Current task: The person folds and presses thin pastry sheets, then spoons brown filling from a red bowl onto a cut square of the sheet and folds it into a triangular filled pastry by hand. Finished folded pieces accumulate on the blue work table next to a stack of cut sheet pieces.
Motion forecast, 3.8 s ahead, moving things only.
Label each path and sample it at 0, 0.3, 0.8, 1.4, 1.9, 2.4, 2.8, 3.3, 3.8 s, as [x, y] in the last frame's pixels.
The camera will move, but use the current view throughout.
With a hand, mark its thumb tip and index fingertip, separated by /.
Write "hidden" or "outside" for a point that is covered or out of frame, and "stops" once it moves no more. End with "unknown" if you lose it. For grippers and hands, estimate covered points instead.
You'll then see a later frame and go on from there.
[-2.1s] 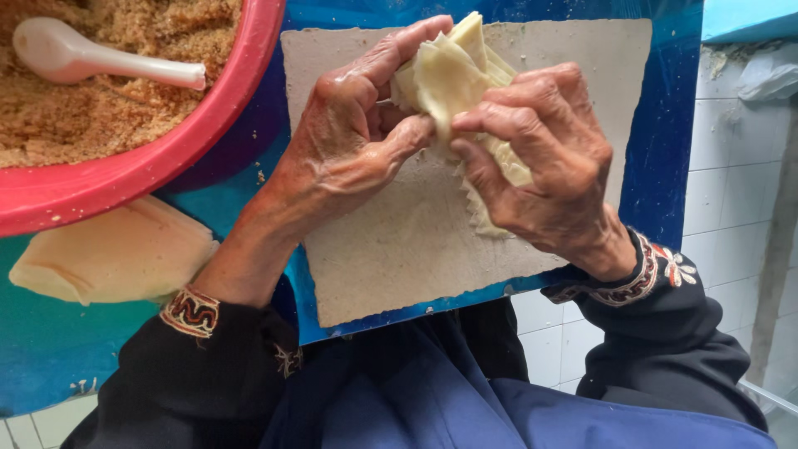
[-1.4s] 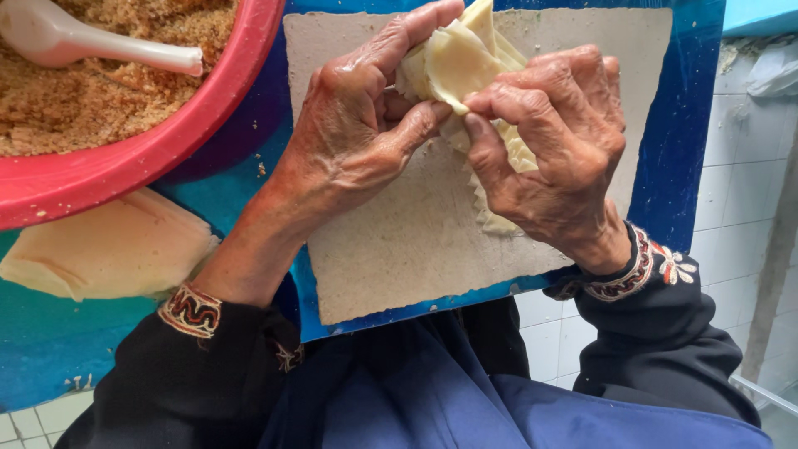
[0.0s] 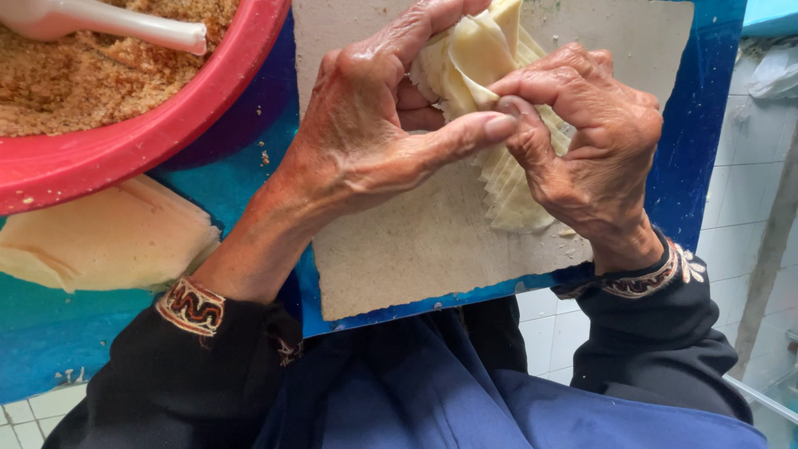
stack of triangular pastry sheets: [459, 60] [451, 56] [428, 62] [399, 55] [397, 41] [403, 6] [402, 13] [413, 16] [415, 49]
thin pastry sheet: [478, 60] [474, 54] [587, 80] [503, 200] [506, 198] [488, 208] stops
thin pastry sheet: hidden hidden [449, 75] [411, 55] [410, 45] [409, 14] [415, 25] [438, 31] [597, 45]
left hand: [489, 121]/outside [477, 103]/outside [426, 94]/outside [409, 74]/outside [400, 69]/outside [391, 78]/outside [417, 87]/outside [437, 78]/outside [416, 88]/outside
right hand: [497, 111]/[507, 99] [477, 108]/[498, 86] [634, 92]/[649, 83] [499, 226]/[511, 215] [497, 248]/[527, 201] [419, 91]/[420, 55] [448, 99]/[442, 80] [448, 94]/[456, 52] [645, 59]/[651, 41]

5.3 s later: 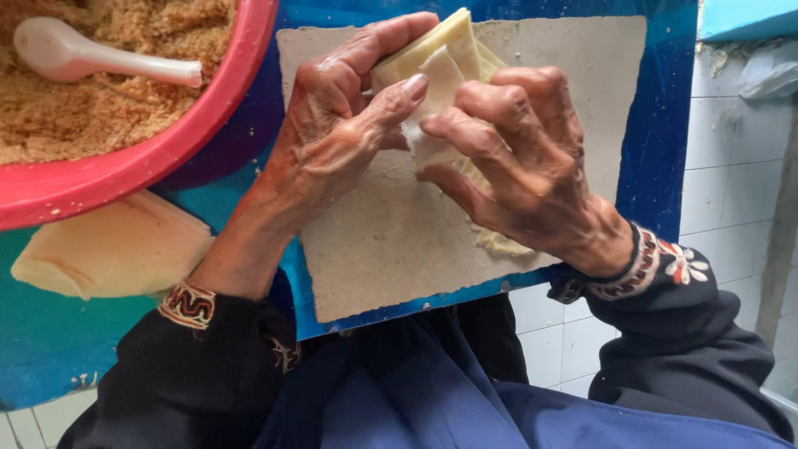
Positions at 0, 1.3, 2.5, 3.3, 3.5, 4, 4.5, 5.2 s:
stack of triangular pastry sheets: [424, 60] [438, 88] [422, 86] [430, 77] [405, 174] [147, 236] [156, 251] [156, 251]
thin pastry sheet: [434, 110] [543, 158] [531, 241] [532, 220] [533, 224] [540, 235] stops
small pink bowl of paste: hidden hidden hidden outside outside outside outside [477, 18]
left hand: [421, 88]/[427, 20] [435, 100]/[437, 33] [401, 67]/[405, 72] [431, 85]/[426, 15] [385, 181]/[373, 126] [124, 252]/[34, 256] [477, 100]/[473, 23] [416, 81]/outside
right hand: [427, 174]/[446, 125] [576, 174]/[573, 157] [514, 272]/[523, 264] [550, 254]/[566, 210] [548, 241]/[568, 207] [586, 230]/[603, 214] outside outside

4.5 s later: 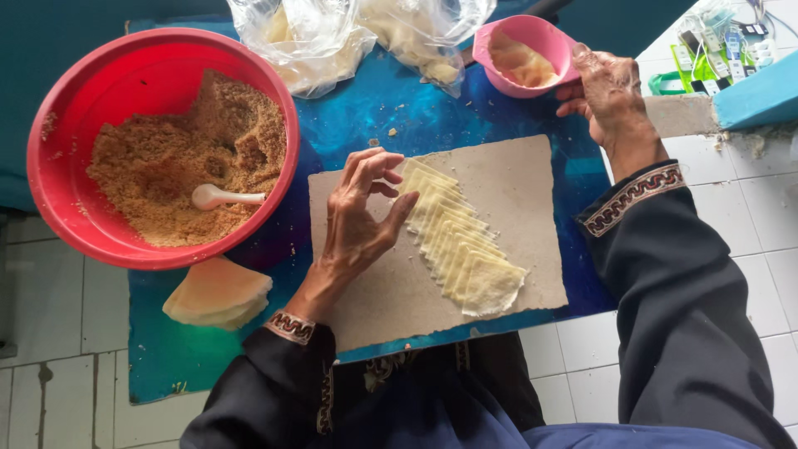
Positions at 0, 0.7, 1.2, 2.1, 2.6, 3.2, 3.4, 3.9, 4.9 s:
small pink bowl of paste: [526, 56] [429, 150] [404, 156] [397, 140] [396, 141] [386, 137] [386, 137] [392, 137] [393, 139]
left hand: [419, 194]/[401, 153] [372, 186]/[380, 139] [341, 154]/[361, 121] [360, 158]/[343, 112] [349, 162]/[342, 115] [353, 170]/[332, 119] [349, 171]/[333, 121] [342, 163]/[335, 118] [361, 173]/[337, 124]
right hand: [569, 32]/[555, 44] [479, 128]/[487, 121] [438, 127]/[434, 93] [425, 147]/[410, 141] [399, 158]/[368, 149] [405, 189]/[373, 153] [409, 189]/[383, 168] [393, 183]/[373, 159] [426, 179]/[399, 164]

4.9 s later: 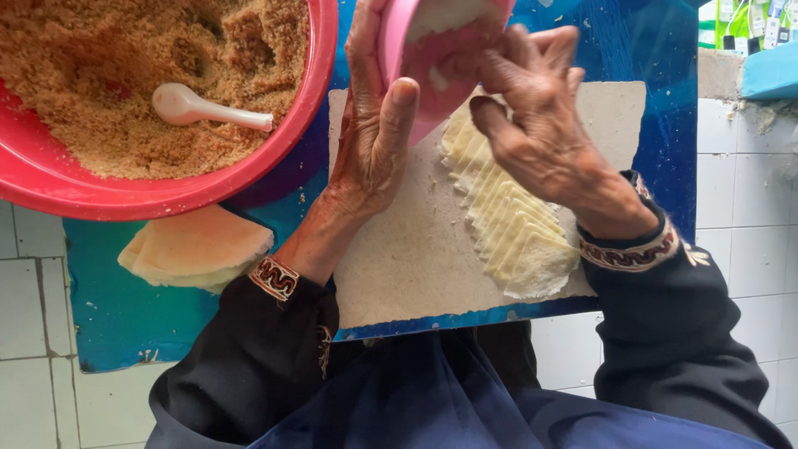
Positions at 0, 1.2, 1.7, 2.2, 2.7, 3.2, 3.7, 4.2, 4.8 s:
small pink bowl of paste: [441, 47] [445, 60] [433, 61] [424, 68] [432, 70] [454, 75] [432, 74] [536, 66] [568, 68]
left hand: [408, 95]/[373, 10] [406, 90]/[386, 20] [399, 84]/[371, 16] [401, 77]/[371, 13] [401, 71]/[381, 13] [401, 73]/[396, 23] [394, 85]/[353, 13] [473, 29]/outside [466, 26]/[449, 2]
right hand: [482, 115]/[451, 88] [459, 120]/[433, 77] [479, 100]/[453, 79] [478, 89]/[437, 56] [467, 112]/[421, 99] [461, 116]/[425, 74] [623, 130]/[625, 102] [577, 132]/[633, 96] [612, 109]/[648, 93]

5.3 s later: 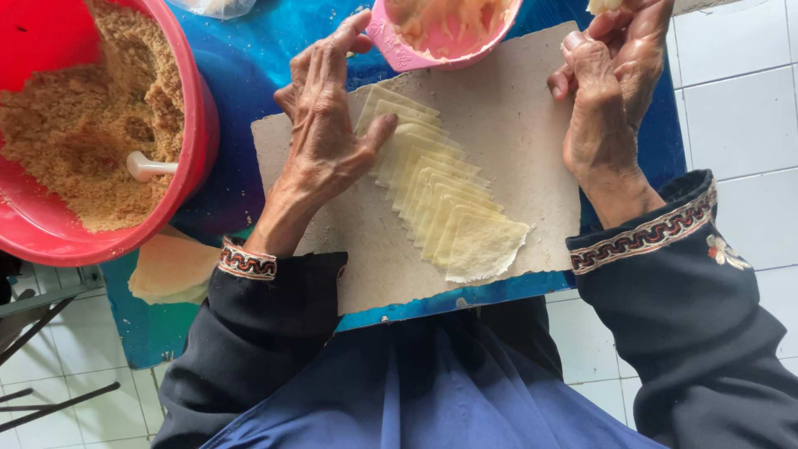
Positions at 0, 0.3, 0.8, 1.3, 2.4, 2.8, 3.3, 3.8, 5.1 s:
left hand: [390, 126]/[361, 16] [393, 133]/[366, 44] [374, 95]/[326, 16] outside [458, 259]/[448, 231] [460, 264]/[449, 241] [456, 260]/[448, 244] [454, 263]/[448, 219] [420, 209]/[415, 143]
right hand: [575, 43]/[611, 16] [571, 41]/[599, 31] [570, 41]/[595, 36] [570, 49]/[598, 35] [481, 248]/[486, 229] [468, 238]/[483, 186] [437, 191]/[456, 145] [420, 169]/[438, 94] [418, 162]/[439, 82]

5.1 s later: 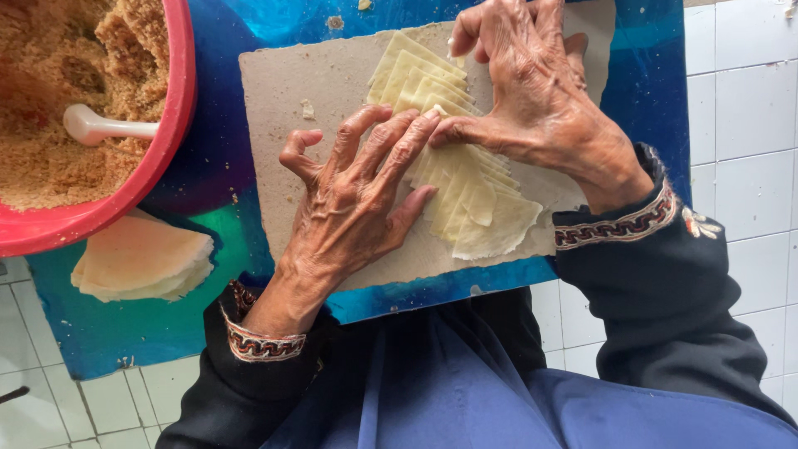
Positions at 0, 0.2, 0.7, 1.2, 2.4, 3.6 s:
left hand: [428, 190]/[434, 117] [428, 189]/[436, 121] [430, 192]/[445, 128] [433, 190]/[443, 121] [461, 250]/[439, 104] [460, 248]/[435, 106]
right hand: [428, 139]/[460, 52] [428, 127]/[463, 47] [426, 104]/[460, 34] [456, 138]/[451, 94] [513, 157]/[520, 139] [517, 151]/[537, 135]

